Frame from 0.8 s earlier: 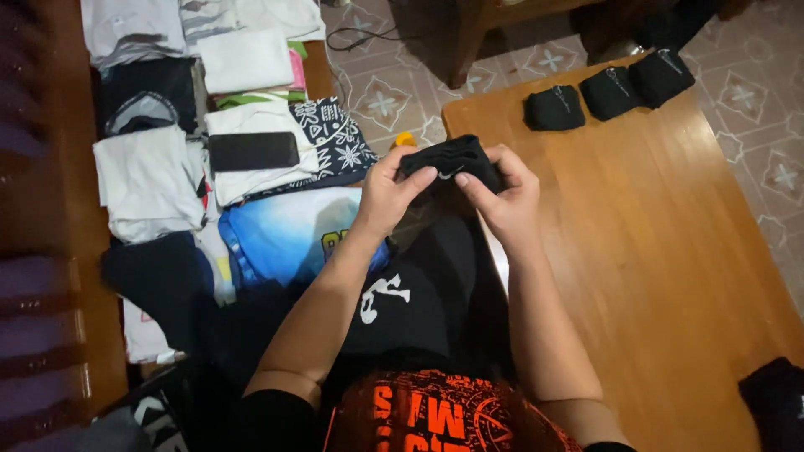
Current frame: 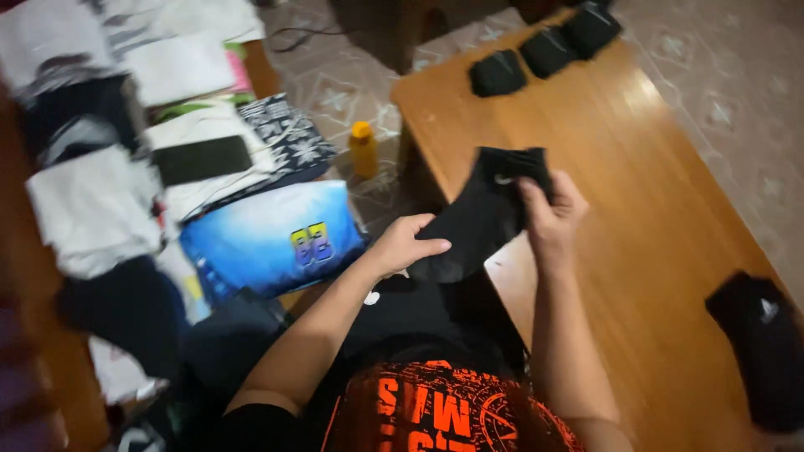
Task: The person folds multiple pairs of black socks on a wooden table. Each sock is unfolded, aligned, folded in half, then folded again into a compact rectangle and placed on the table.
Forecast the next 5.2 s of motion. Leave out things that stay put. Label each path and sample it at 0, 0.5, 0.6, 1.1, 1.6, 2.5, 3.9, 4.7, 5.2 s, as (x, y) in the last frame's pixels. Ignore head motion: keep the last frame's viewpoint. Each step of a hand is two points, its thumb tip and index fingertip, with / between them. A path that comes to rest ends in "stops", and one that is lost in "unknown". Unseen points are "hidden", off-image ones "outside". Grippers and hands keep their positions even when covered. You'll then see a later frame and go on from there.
pair of black Nike socks: (484, 213) (592, 274) (600, 274) (619, 280) (611, 281) (607, 276) (590, 277) (614, 286) (630, 292)
left hand: (447, 247)/(449, 235) (534, 266)/(545, 245) (544, 259)/(567, 255) (550, 285)/(563, 283) (578, 284)/(587, 268) (578, 261)/(564, 257) (583, 271)/(573, 252) (594, 277)/(612, 267) (604, 276)/(630, 273)
right hand: (522, 183)/(525, 181) (635, 290)/(680, 288) (596, 309)/(621, 295) (544, 315)/(579, 300) (606, 300)/(607, 296) (561, 299)/(592, 282) (599, 282)/(612, 293) (629, 303)/(649, 296) (633, 310)/(659, 305)

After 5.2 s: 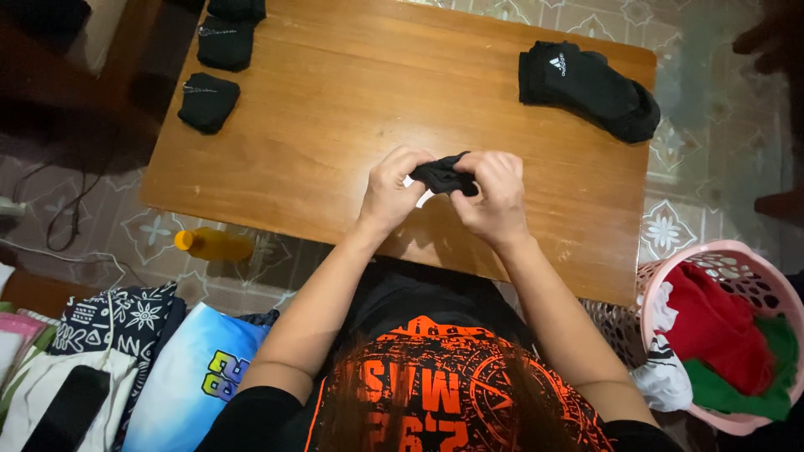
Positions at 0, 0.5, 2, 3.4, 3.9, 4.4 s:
pair of black Nike socks: (443, 176) (446, 183) (448, 200) (404, 163) (338, 153) (299, 93)
left hand: (423, 179)/(432, 161) (425, 188)/(437, 167) (456, 189)/(450, 176) (380, 141)/(396, 138) (319, 138)/(311, 132) (264, 92)/(259, 87)
right hand: (456, 187)/(462, 170) (444, 193)/(465, 182) (450, 183)/(468, 182) (451, 173)/(445, 166) (364, 155)/(363, 125) (302, 94)/(313, 68)

